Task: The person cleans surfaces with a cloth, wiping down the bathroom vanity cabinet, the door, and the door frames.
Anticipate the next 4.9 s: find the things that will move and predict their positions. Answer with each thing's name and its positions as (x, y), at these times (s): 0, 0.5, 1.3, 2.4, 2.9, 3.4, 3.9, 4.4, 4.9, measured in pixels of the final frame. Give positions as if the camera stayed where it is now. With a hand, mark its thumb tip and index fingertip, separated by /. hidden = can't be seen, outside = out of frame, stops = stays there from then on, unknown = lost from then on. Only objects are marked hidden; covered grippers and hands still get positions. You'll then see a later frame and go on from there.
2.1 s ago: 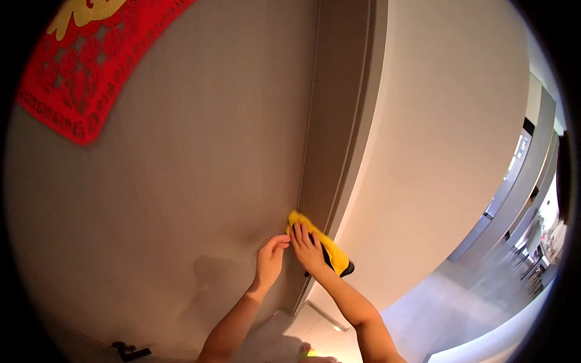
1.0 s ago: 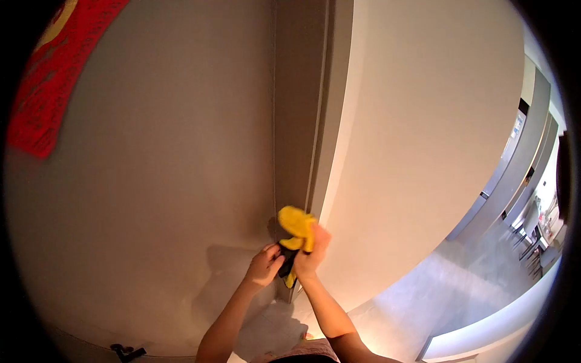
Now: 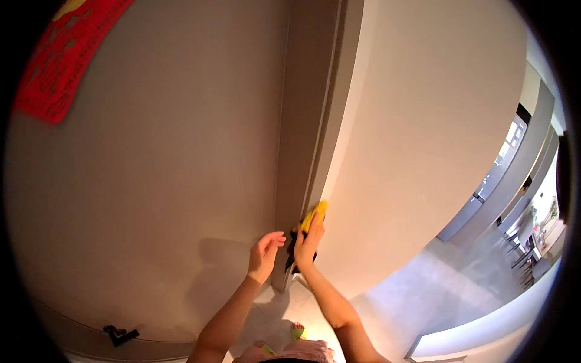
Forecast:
yellow and dark gray cleaning cloth: (306, 229) (318, 197) (299, 162) (376, 157) (323, 209) (328, 164) (302, 226) (302, 215) (294, 245)
left hand: (276, 239)/(281, 233) (273, 238)/(280, 234) (290, 242)/(291, 234) (331, 222)/(324, 202) (298, 236)/(296, 224) (288, 243)/(290, 231) (285, 249)/(287, 239) (268, 252)/(271, 242) (268, 263)/(271, 253)
right hand: (298, 228)/(318, 213) (295, 196)/(325, 186) (283, 173)/(279, 147) (393, 135)/(416, 127) (310, 211)/(325, 202) (319, 146)/(342, 131) (294, 237)/(288, 232) (283, 213)/(280, 200) (293, 252)/(286, 245)

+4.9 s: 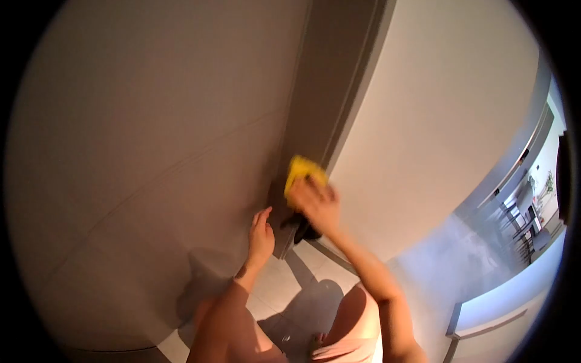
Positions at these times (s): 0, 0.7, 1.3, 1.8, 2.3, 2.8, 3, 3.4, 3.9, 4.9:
yellow and dark gray cleaning cloth: (305, 189) (285, 238) (288, 229) (286, 261) (287, 219) (288, 262) (293, 264) (295, 250) (279, 261) (307, 248)
left hand: (265, 225)/(270, 208) (260, 232)/(263, 221) (261, 247)/(262, 242) (258, 253)/(260, 245) (261, 248)/(262, 241) (264, 256)/(265, 248) (270, 256)/(272, 248) (284, 257)/(277, 247) (281, 262)/(278, 249) (287, 277)/(286, 249)
right hand: (303, 201)/(293, 189) (279, 241)/(299, 228) (283, 228)/(308, 222) (288, 267)/(296, 251) (279, 230)/(274, 216) (269, 265)/(267, 257) (276, 268)/(276, 262) (296, 260)/(304, 243) (278, 265)/(287, 254) (310, 261)/(342, 225)

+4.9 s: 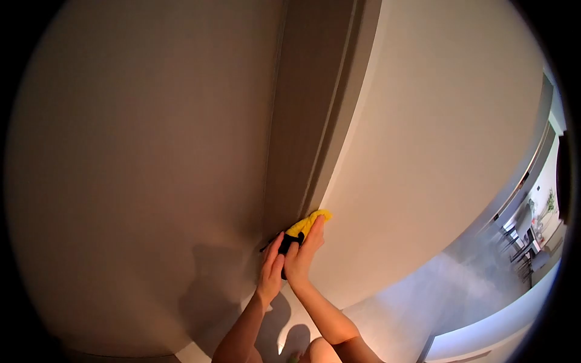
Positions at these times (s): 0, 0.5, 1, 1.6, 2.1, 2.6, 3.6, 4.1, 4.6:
yellow and dark gray cleaning cloth: (296, 233) (256, 239) (225, 219) (219, 194) (238, 147) (236, 189) hidden (125, 326) hidden
left hand: (280, 255)/(281, 235) (261, 272)/(253, 255) (215, 276)/(211, 264) (203, 252)/(196, 240) (192, 262)/(180, 250) (199, 270)/(186, 261) (87, 341)/(75, 334) (109, 362)/(100, 358) unknown
right hand: (298, 245)/(320, 218) (265, 233)/(270, 220) (213, 207)/(220, 191) (191, 192)/(184, 174) (217, 129)/(234, 100) (228, 180)/(221, 162) unknown

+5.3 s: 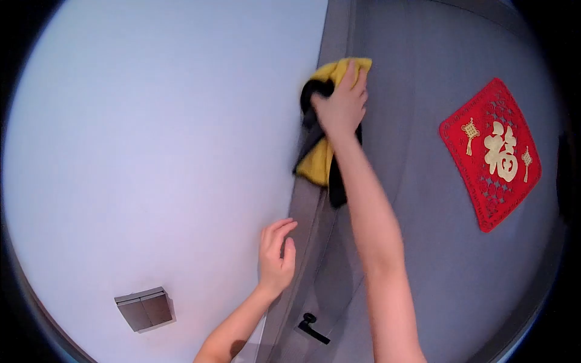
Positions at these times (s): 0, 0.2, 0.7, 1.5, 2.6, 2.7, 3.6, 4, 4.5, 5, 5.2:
yellow and dark gray cleaning cloth: (325, 120) (322, 129) (319, 207) (293, 298) (308, 259) (310, 265) (278, 331) (275, 338) (271, 346) stops
left hand: (290, 240)/(293, 225) (287, 243)/(290, 230) (295, 252)/(295, 235) (279, 299)/(280, 284) (266, 335)/(267, 325) (268, 336)/(269, 326) (265, 357)/(266, 349) outside/(253, 358) outside/(253, 358) outside outside
right hand: (317, 96)/(355, 64) (320, 101)/(360, 74) (311, 188)/(354, 162) (274, 299)/(307, 285) (295, 257)/(327, 232) (287, 264)/(326, 243) (263, 329)/(285, 328) (267, 328)/(278, 326) (260, 342)/(276, 341) (269, 339)/(284, 335) (264, 338)/(282, 338)

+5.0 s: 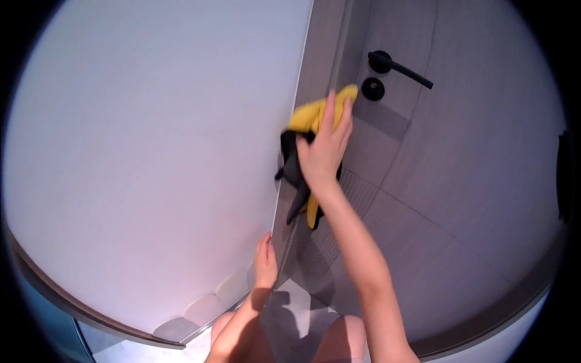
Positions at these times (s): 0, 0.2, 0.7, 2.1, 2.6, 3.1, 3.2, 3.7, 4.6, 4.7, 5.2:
yellow and dark gray cleaning cloth: (309, 143) (307, 149) (293, 232) (288, 188) (277, 273) (283, 262) (279, 275) (298, 296) (342, 142) (327, 200) (326, 203)
left hand: (271, 246)/(270, 234) (263, 252)/(264, 240) (271, 250)/(273, 241) (257, 276)/(261, 271) (254, 277)/(257, 270) (259, 284)/(259, 267) (258, 284)/(258, 267) (270, 282)/(265, 262) (291, 258)/(286, 235) (288, 261)/(286, 238) (286, 241)/(293, 224)
right hand: (301, 136)/(332, 93) (292, 143)/(327, 111) (298, 234)/(310, 212) (283, 193)/(287, 171) (277, 280)/(273, 274) (283, 274)/(277, 266) (279, 285)/(273, 278) (280, 298)/(279, 294) (332, 140)/(364, 112) (319, 203)/(347, 179) (324, 198)/(349, 180)

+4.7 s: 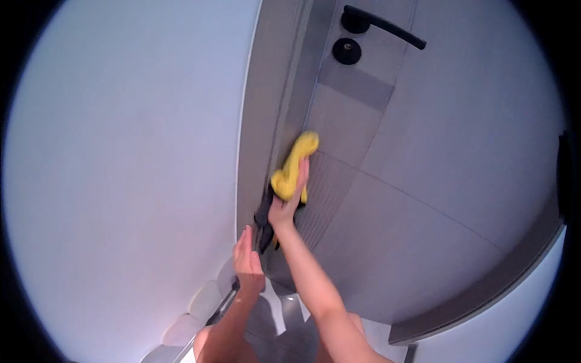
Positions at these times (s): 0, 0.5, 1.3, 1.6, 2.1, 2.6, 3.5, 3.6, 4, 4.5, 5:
yellow and dark gray cleaning cloth: (285, 183) (283, 186) (289, 239) (275, 267) (266, 304) (462, 158) outside outside hidden outside hidden
left hand: (254, 252)/(247, 230) (248, 232)/(252, 214) (265, 254)/(263, 241) (262, 262)/(263, 246) (262, 267)/(261, 246) (367, 70)/(354, 71) outside outside/(359, 2) (379, 4)/(344, 7) unknown
right hand: (277, 187)/(303, 159) (280, 183)/(304, 161) (278, 238)/(292, 230) (272, 266)/(276, 268) (268, 282)/(269, 288) (474, 144)/(460, 149) outside outside unknown

